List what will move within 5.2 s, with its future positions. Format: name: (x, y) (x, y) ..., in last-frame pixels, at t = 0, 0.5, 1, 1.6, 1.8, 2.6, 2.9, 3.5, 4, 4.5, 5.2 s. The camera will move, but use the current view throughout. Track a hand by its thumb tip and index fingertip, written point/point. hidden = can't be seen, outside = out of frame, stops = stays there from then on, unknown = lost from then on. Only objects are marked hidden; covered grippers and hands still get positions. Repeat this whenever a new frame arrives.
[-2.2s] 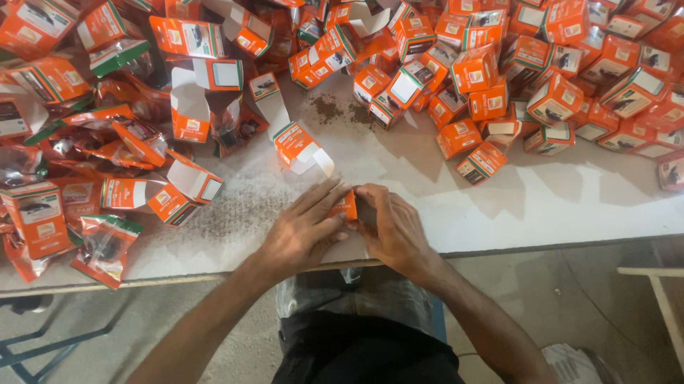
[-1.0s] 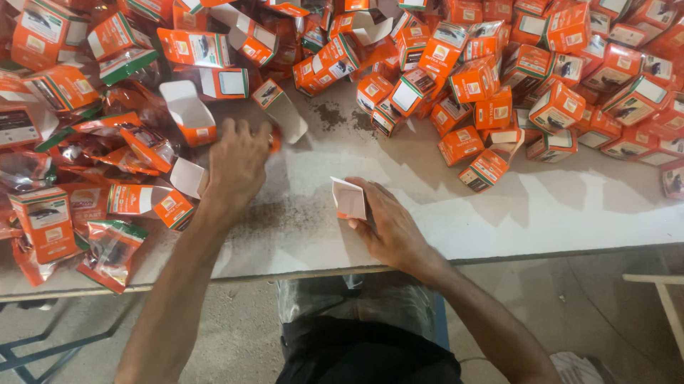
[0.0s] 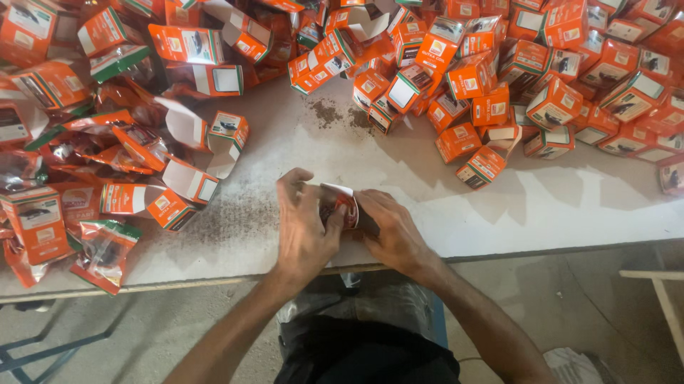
orange carton: (340, 207) (337, 207) (342, 211) (349, 211) (347, 212) outside hidden hidden hidden hidden hidden
orange carton: (227, 139) (227, 139) (227, 139) (227, 139) (227, 139) (232, 127) (330, 187) (340, 198) (337, 193) (345, 199) (336, 203)
orange carton: (187, 44) (187, 44) (187, 44) (187, 44) (187, 44) (187, 44) (187, 44) (188, 59) (211, 90) stops
orange and green plastic packet: hidden hidden hidden hidden hidden hidden hidden (225, 100) (349, 210) (346, 201) (334, 203)
left hand: (340, 209)/(330, 191) (334, 213)/(337, 201) (330, 216)/(339, 198) (337, 223)/(341, 212) (339, 229)/(339, 220) (247, 136)/(224, 103) (290, 205)/(300, 187) (232, 116)/(215, 100) (330, 216)/(338, 197) (345, 210)/(334, 193) (323, 211)/(335, 192)
right hand: (356, 236)/(351, 193) (354, 232)/(347, 198) (353, 233)/(353, 207) (359, 229)/(362, 199) (355, 232)/(362, 194) (363, 134)/(417, 68) (328, 205)/(326, 156) (344, 221)/(351, 185) (355, 221)/(350, 192) (360, 228)/(353, 192) (357, 225)/(346, 191)

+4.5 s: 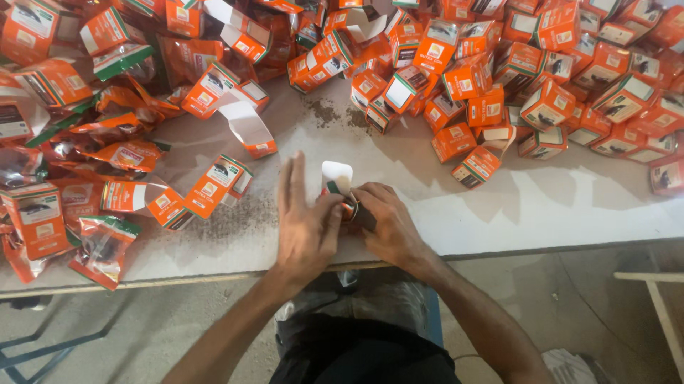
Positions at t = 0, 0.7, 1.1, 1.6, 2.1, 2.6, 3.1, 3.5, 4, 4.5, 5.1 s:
orange carton: (219, 186) (219, 186) (219, 186) (219, 186) (219, 186) (219, 186) (219, 186) (219, 186) (281, 198) (336, 197) (336, 190)
orange carton: (170, 209) (170, 209) (170, 209) (170, 209) (170, 209) (170, 209) (170, 209) (170, 209) (170, 209) (181, 207) (175, 243)
orange and green plastic packet: (126, 156) (126, 156) (126, 156) (126, 156) (126, 156) (126, 156) (126, 156) (126, 156) (126, 156) (166, 148) (329, 201)
left hand: (341, 209)/(331, 193) (320, 210)/(331, 192) (331, 201)/(337, 183) (334, 218)/(333, 209) (322, 236)/(339, 210) (308, 216)/(307, 204) (336, 210)/(330, 191) (323, 226)/(312, 193) (280, 205)/(277, 183) (186, 161)/(169, 133) (326, 228)/(340, 201)
right hand: (356, 228)/(349, 192) (353, 224)/(342, 191) (345, 224)/(344, 197) (345, 222)/(355, 197) (342, 227)/(337, 184) (346, 221)/(331, 182) (347, 222)/(341, 185) (356, 213)/(344, 178) (320, 211)/(290, 175) (338, 222)/(344, 179) (347, 220)/(348, 188)

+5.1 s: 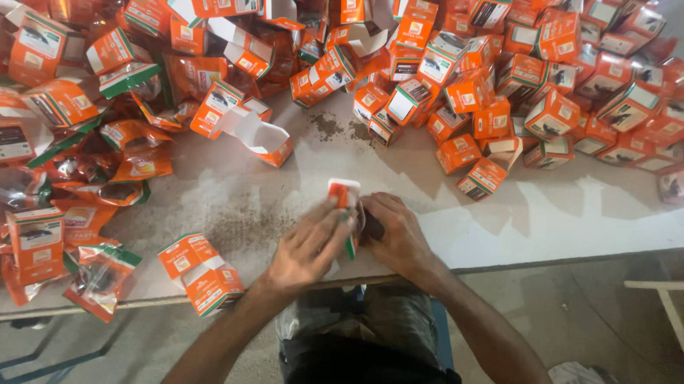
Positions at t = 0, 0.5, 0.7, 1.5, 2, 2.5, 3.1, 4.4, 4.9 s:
orange carton: (345, 205) (344, 209) (344, 212) (346, 219) (346, 214) (542, 33) (519, 44) stops
orange carton: (265, 142) (265, 142) (265, 142) (265, 142) (265, 142) (295, 163) (328, 202) (343, 212) (333, 209)
orange carton: (251, 113) (251, 113) (251, 113) (251, 113) (251, 113) (251, 113) (286, 125) (294, 127) (294, 127)
orange and green plastic packet: hidden hidden hidden hidden hidden hidden (208, 125) (347, 216) (339, 212)
left hand: (336, 245)/(351, 218) (343, 205)/(325, 184) (339, 206)/(333, 199) (346, 244)/(347, 216) (343, 247)/(337, 234) (310, 190)/(315, 174) (227, 147)/(208, 135) (342, 224)/(346, 205) (335, 211)/(310, 186)
right hand: (357, 235)/(357, 202) (360, 240)/(356, 200) (357, 240)/(358, 201) (362, 235)/(363, 208) (351, 244)/(358, 198) (337, 208)/(358, 142) (339, 221)/(347, 183) (352, 237)/(349, 196) (349, 234)/(361, 189)

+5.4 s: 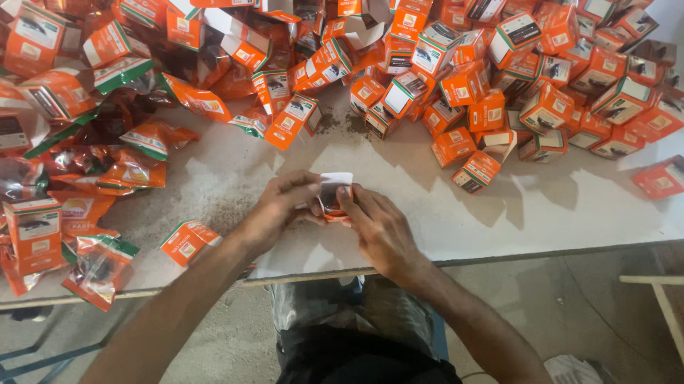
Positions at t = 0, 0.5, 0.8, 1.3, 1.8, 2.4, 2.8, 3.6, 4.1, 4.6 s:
orange carton: (336, 199) (336, 199) (339, 201) (346, 200) (352, 204) (338, 200) (441, 75) hidden hidden hidden
orange carton: (198, 247) (198, 247) (198, 247) (198, 247) (198, 247) (198, 247) (187, 241) (320, 200) (346, 202) (233, 97)
orange carton: (271, 91) (271, 91) (271, 91) (271, 91) (271, 91) (271, 91) (271, 91) (271, 91) (271, 91) (245, 149)
orange and green plastic packet: (250, 122) (250, 122) (250, 122) (250, 122) (250, 122) (250, 122) (250, 122) (250, 122) (256, 125) (299, 186)
left hand: (316, 188)/(324, 185) (328, 189)/(322, 191) (333, 201)/(338, 183) (337, 214)/(342, 198) (349, 227)/(357, 194) (337, 234)/(327, 222) (243, 283)/(221, 221) (200, 125)/(196, 98) (261, 134)/(252, 106) (315, 190)/(304, 165)
right hand: (359, 227)/(343, 189) (354, 222)/(346, 196) (351, 223)/(354, 192) (345, 218)/(362, 194) (359, 222)/(358, 184) (353, 223)/(350, 183) (373, 151)/(414, 97) (335, 220)/(338, 175) (345, 223)/(361, 182) (325, 219)/(330, 143)

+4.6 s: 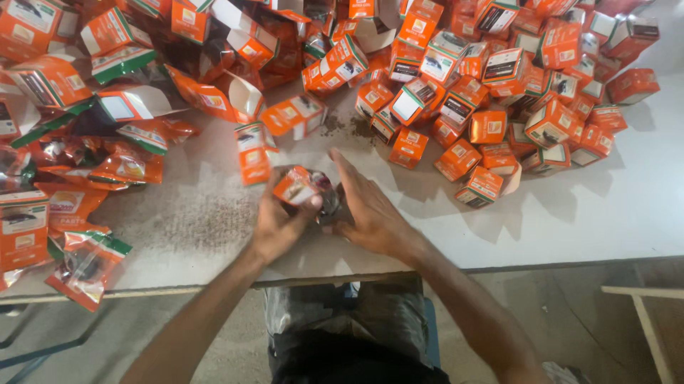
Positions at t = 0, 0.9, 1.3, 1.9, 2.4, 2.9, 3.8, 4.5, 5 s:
orange carton: (253, 153) (233, 121) (246, 145) (340, 204) (351, 218) (351, 219) (349, 223) (359, 231) (360, 231)
orange carton: (294, 115) (281, 92) stops
orange and green plastic packet: (305, 192) (213, 165) (241, 195) (277, 217) (348, 243) (347, 225) (348, 229) hidden hidden
left hand: (322, 197)/(311, 170) (221, 161)/(218, 145) (243, 216)/(231, 183) (299, 226)/(284, 189) (344, 254)/(344, 234) (351, 234)/(348, 217) (339, 216)/(340, 215) (346, 245)/(360, 221) (347, 247)/(347, 238)
right hand: (329, 226)/(339, 150) (265, 166)/(242, 124) (290, 159)/(260, 131) (344, 227)/(340, 172) (353, 250)/(361, 217) (355, 248)/(357, 205) (357, 252)/(357, 226) (356, 250)/(362, 226) (355, 249)/(380, 221)

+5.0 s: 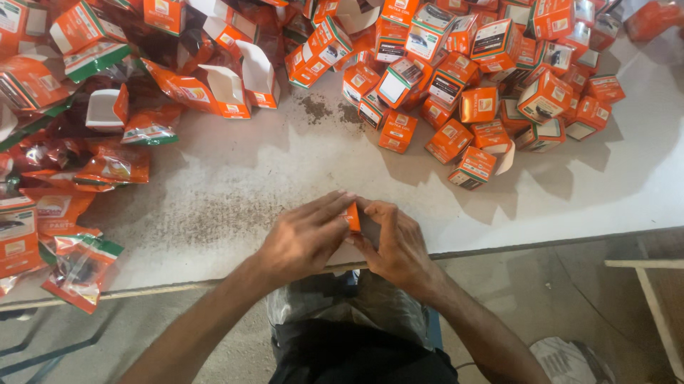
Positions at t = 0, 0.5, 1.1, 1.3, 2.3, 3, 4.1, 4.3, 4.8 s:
orange carton: (351, 217) (443, 97) hidden hidden hidden hidden hidden hidden hidden
orange carton: (318, 52) (318, 52) (318, 52) (318, 52) (395, 152) (375, 166) (344, 163) (343, 162) (346, 168)
orange and green plastic packet: hidden hidden hidden hidden hidden (329, 103) (343, 164) (340, 165) hidden
bunch of orange cartons: (484, 89) (484, 89) (539, 82) (577, 65) (571, 55) stops
left hand: (340, 234)/(340, 225) (352, 211)/(336, 146) (475, 132)/(430, 37) (501, 65)/outside (318, 93)/(323, 58) (329, 113)/(330, 83) (344, 156)/(339, 152) (331, 167)/(345, 152) (342, 171)/(346, 151)
right hand: (349, 236)/(372, 206) (409, 142)/(435, 94) (490, 168)/(593, 103) (521, 148)/(629, 78) (386, 170)/(407, 129) (375, 190)/(381, 157) (350, 189)/(359, 151) (354, 188)/(347, 157) (351, 188)/(360, 164)

